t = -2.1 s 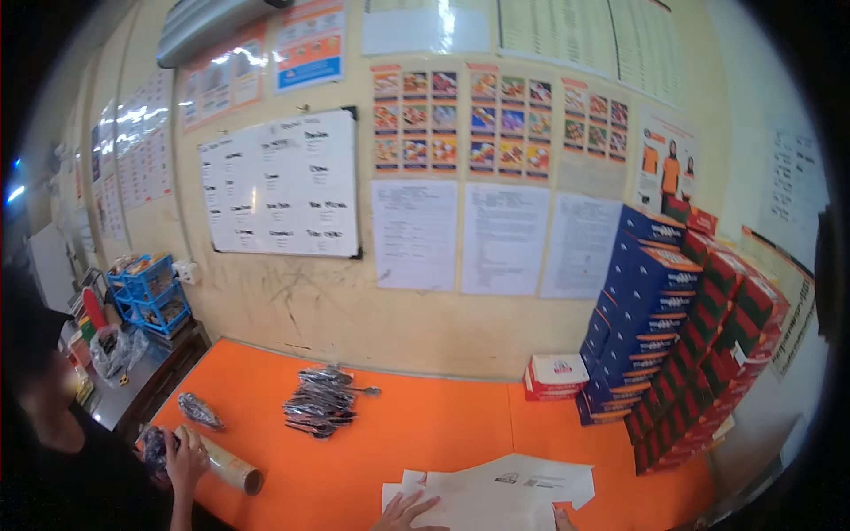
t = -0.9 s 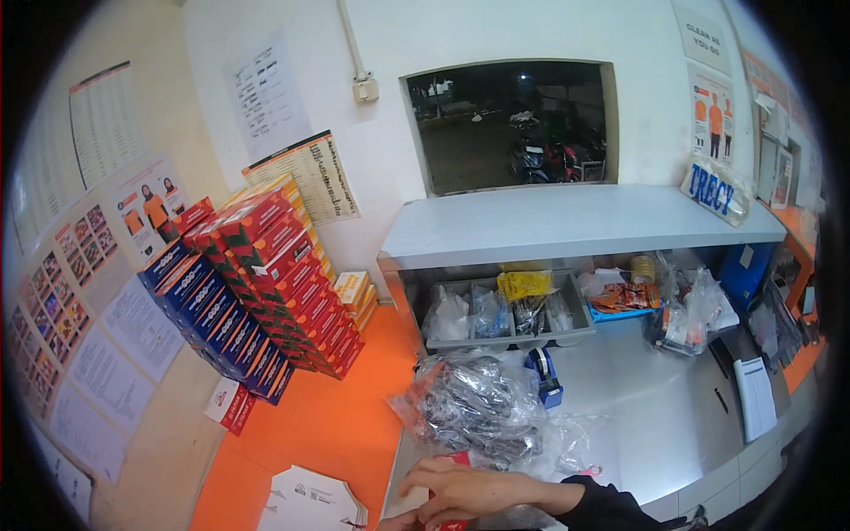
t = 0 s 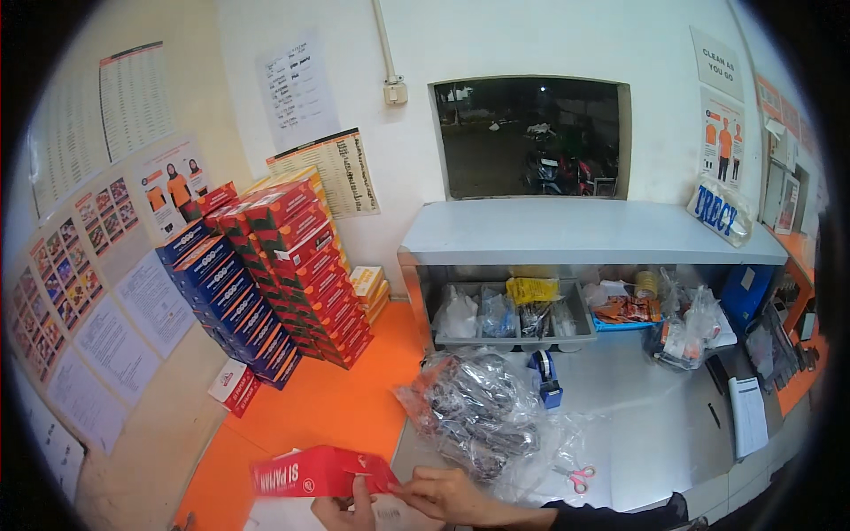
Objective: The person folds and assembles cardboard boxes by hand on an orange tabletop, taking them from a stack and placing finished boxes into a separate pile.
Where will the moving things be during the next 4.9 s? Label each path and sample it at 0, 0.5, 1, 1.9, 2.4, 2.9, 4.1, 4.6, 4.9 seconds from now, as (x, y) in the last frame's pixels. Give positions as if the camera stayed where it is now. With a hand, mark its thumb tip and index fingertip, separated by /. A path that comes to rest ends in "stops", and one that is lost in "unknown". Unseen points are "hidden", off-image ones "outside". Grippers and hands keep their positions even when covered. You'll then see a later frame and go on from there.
red and white cardboard box: (325, 478) (413, 479) (364, 479) (291, 498) (262, 513) outside (206, 409) (216, 374) (216, 374)
left hand: (368, 479)/(351, 468) (409, 497)/(397, 475) (394, 506)/(353, 453) (256, 502)/(271, 475) (264, 527)/(279, 506) outside/(265, 516) (227, 486)/(213, 489) outside (248, 517)/(228, 514)
right hand: (408, 492)/(407, 487) (439, 479)/(449, 461) (423, 463)/(389, 430) (347, 506)/(321, 511) (300, 512)/(275, 494) outside/(285, 509) (230, 418)/(212, 401) (299, 515)/(291, 517) outside

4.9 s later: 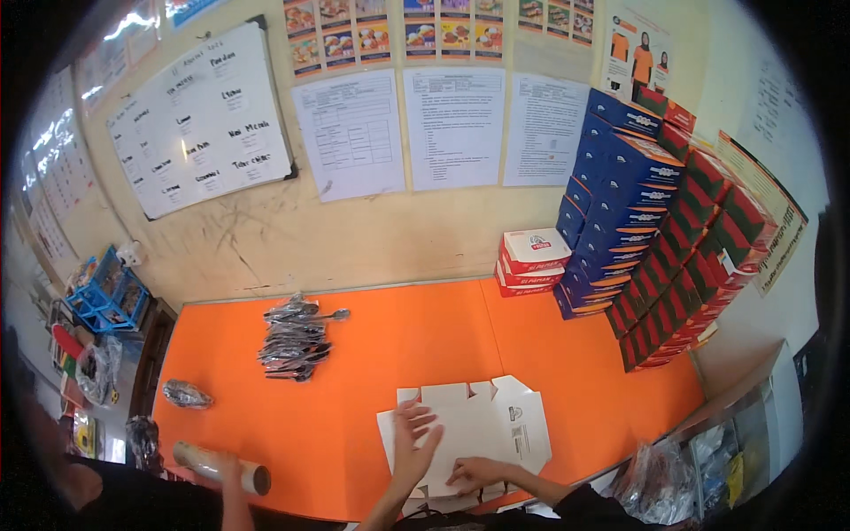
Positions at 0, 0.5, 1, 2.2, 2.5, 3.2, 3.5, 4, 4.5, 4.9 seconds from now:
red and white cardboard box: (465, 435) (465, 435) (464, 441) (457, 491) (461, 459) (435, 480) (490, 452) (471, 495) (417, 444) (416, 476)
left hand: (441, 432)/(420, 405) (462, 477)/(455, 441) (443, 480)/(437, 448) (470, 510)/(485, 496) (443, 441)/(450, 430) (470, 492)/(469, 471) (453, 509)/(461, 494) (485, 515)/(492, 509) (439, 463)/(437, 450) (451, 489)/(445, 471)
right hand: (461, 494)/(449, 481) (443, 489)/(433, 478) (448, 499)/(438, 488) (492, 506)/(482, 500) (488, 513)/(492, 502) (488, 474)/(509, 431) (566, 436)/(558, 432) (509, 514)/(515, 503) (488, 470)/(493, 461) (464, 497)/(470, 490)

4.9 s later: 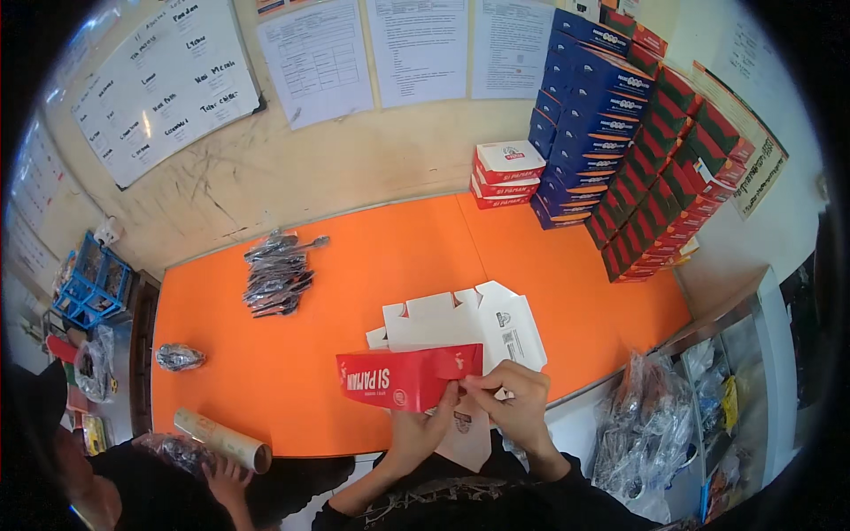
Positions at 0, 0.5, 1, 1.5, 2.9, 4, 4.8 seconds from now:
red and white cardboard box: (414, 378) (475, 440) (518, 413) (468, 396) (495, 405) (526, 201) (518, 216)
left hand: (451, 387)/(444, 368) (429, 493)/(482, 411) (456, 450)/(471, 371) (374, 334)/(408, 314) (472, 434)/(432, 370) (414, 319)/(383, 298) (510, 385)/(506, 331)
right hand: (467, 395)/(472, 385) (530, 438)/(524, 414) (523, 416)/(504, 407) (476, 440)/(446, 436) (467, 457)/(475, 382) (522, 246)/(515, 230) (454, 382)/(447, 374)

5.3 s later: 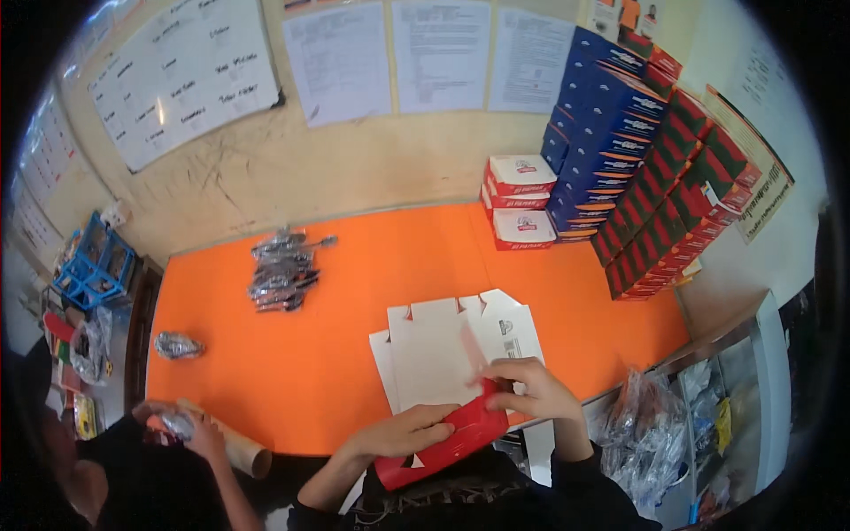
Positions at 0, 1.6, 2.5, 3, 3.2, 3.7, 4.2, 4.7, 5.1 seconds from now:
red and white cardboard box: (454, 418) (465, 362) (429, 353) (393, 369) (417, 371) (463, 443) (467, 396) (398, 373) (446, 354)
left hand: (451, 423)/(465, 414) (432, 414)/(435, 403) (426, 356)/(424, 340) (443, 378)/(437, 368) (445, 379)/(440, 359) (447, 467)/(481, 353) (468, 454)/(470, 354) (347, 342)/(381, 324) (409, 357)/(453, 344)
right hand: (495, 398)/(489, 380) (528, 332)/(520, 335) (476, 388)/(482, 377) (460, 403)/(463, 399) (479, 394)/(482, 389) (521, 438)/(494, 409) (508, 459)/(490, 444) (473, 447)/(448, 448) (458, 389)/(461, 363)

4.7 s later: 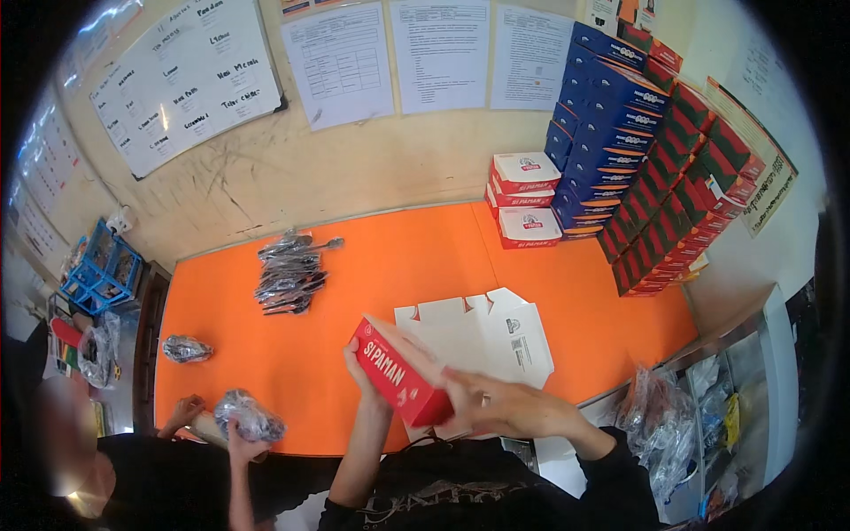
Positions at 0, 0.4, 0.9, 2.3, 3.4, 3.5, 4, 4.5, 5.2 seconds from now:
red and white cardboard box: (404, 372) (450, 352) (470, 424) (498, 256) (533, 217) stops
red and white cardboard box: (471, 342) (471, 342) (471, 342) (471, 342) (488, 356) (474, 381) (457, 421) (373, 365) (477, 368)
left hand: (354, 343)/(387, 325) (415, 357)/(458, 343) (470, 408)/(446, 358) (480, 351)/(429, 307) (466, 406)/(458, 391) (467, 410)/(461, 405) (480, 430)/(492, 416) (429, 348)/(421, 328) (438, 411)/(453, 393)
right hand: (478, 444)/(453, 445) (463, 387)/(466, 362) (459, 398)/(472, 361) (504, 304)/(501, 273) (524, 374)/(518, 362) (565, 356)/(567, 341) (491, 431)/(466, 423) (463, 360)/(462, 353) (536, 336)/(528, 328)

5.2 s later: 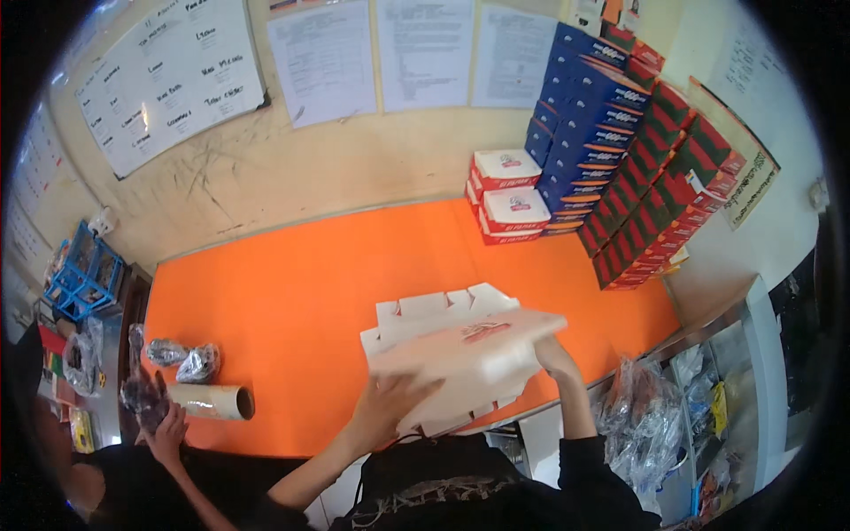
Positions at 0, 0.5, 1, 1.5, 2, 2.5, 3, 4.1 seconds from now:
red and white cardboard box: (462, 361) (459, 407) (454, 402) (404, 348) (381, 373) (474, 402) (442, 400) (430, 357)
left hand: (423, 406)/(437, 388) (447, 425)/(457, 408) (467, 433)/(483, 415) (423, 354)/(398, 331) (425, 379)/(417, 367) (432, 456)/(449, 392) (428, 445)/(434, 372) (397, 359)/(432, 344)
right hand: (518, 328)/(509, 322) (524, 413)/(522, 402) (505, 427)/(505, 404) (432, 407)/(453, 368) (455, 394)/(457, 388) (516, 399)/(521, 377) (504, 405)/(478, 387) (453, 374)/(451, 350)

